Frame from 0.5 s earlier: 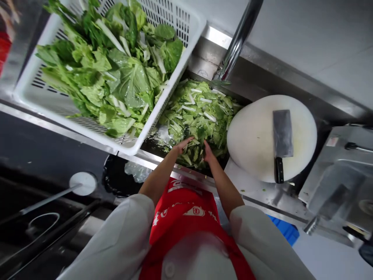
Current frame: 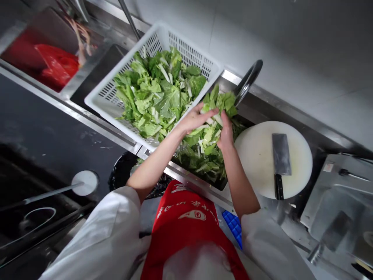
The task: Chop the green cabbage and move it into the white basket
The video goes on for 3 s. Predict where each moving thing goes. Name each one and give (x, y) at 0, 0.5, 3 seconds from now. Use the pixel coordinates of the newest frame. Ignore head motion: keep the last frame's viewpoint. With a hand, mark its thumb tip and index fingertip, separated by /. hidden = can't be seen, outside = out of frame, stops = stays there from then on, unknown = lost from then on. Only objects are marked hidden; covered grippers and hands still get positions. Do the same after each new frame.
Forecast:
bunch of chopped green cabbage: (212, 121) (163, 102) hidden
left hand: (201, 103)/(199, 101) (166, 80)/(155, 79) unknown

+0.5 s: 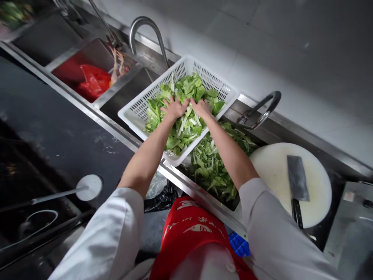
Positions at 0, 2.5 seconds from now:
right hand: (189, 93)/(194, 97) (231, 155)/(229, 146)

